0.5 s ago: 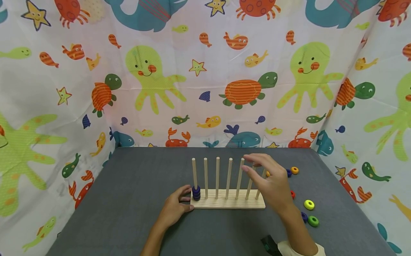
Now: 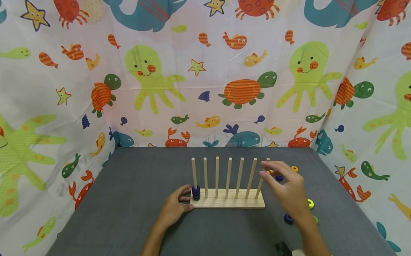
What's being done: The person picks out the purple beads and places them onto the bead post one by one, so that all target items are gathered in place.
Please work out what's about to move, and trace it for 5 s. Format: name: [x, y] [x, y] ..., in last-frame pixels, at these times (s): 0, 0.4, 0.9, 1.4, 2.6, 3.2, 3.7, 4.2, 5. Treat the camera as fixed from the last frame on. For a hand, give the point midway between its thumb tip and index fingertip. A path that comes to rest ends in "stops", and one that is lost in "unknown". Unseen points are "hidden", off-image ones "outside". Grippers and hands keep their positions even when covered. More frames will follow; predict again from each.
purple bead: [302, 216] [302, 216] [302, 216] [302, 216] [302, 216] [302, 215] [303, 209] [300, 201] [293, 187]
right hand: [262, 169] [275, 173] [290, 182] [298, 193] [300, 214] [299, 215] [300, 208] [297, 200] [290, 184]

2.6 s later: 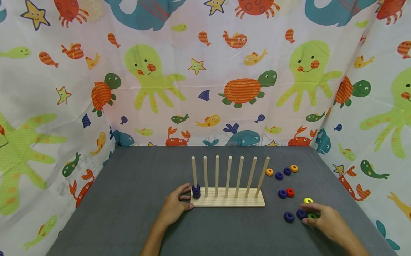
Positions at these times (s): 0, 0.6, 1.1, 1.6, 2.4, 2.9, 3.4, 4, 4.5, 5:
purple bead: [302, 214] [301, 214] [302, 208] [300, 200] [293, 185] [287, 173] [281, 162] [264, 154] [248, 152] [233, 154]
right hand: [299, 213] [299, 214] [300, 207] [297, 199] [290, 183] [285, 172] [279, 162] [264, 155] [248, 154] [233, 156]

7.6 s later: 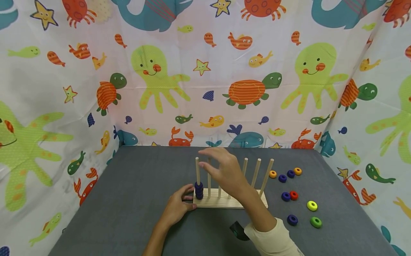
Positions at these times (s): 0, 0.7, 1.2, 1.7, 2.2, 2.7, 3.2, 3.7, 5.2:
purple bead: [292, 220] [292, 220] [292, 220] [292, 220] [292, 220] [292, 220] [292, 220] [292, 220] [294, 207]
right hand: [201, 158] [230, 160] [251, 166] [267, 175] [278, 183] [284, 190] [290, 200] [290, 209] [290, 204]

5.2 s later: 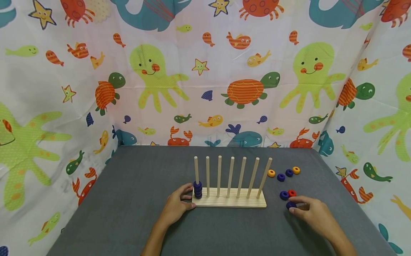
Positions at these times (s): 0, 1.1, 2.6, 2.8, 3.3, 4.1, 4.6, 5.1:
purple bead: [292, 206] [289, 182] [258, 160] [252, 159] [235, 161] [209, 160] [201, 158] [198, 159]
right hand: [288, 203] [285, 179] [259, 161] [253, 160] [236, 162] [211, 160] [203, 159] [201, 161]

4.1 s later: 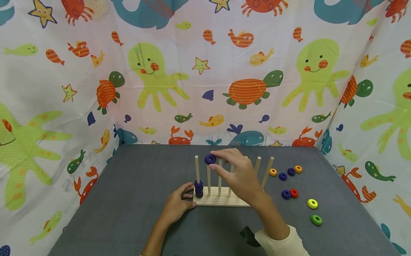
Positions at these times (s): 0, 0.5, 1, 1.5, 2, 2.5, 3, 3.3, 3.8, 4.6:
purple bead: [210, 159] [202, 157] [200, 158] [198, 158] [198, 182] stops
right hand: [212, 160] [204, 158] [202, 161] [200, 160] [201, 160] [212, 160] [238, 162] [254, 163] [279, 168] [288, 174]

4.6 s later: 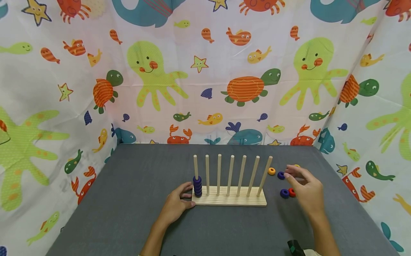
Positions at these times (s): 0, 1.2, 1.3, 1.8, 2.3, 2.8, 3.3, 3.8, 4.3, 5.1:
purple bead: [284, 193] [284, 193] [284, 193] [285, 193] [285, 193] [284, 187] [286, 183] [286, 175] [284, 165] [272, 151]
right hand: [286, 169] [285, 182] [284, 184] [283, 188] [283, 190] [282, 184] [284, 179] [284, 172] [283, 164] [273, 150]

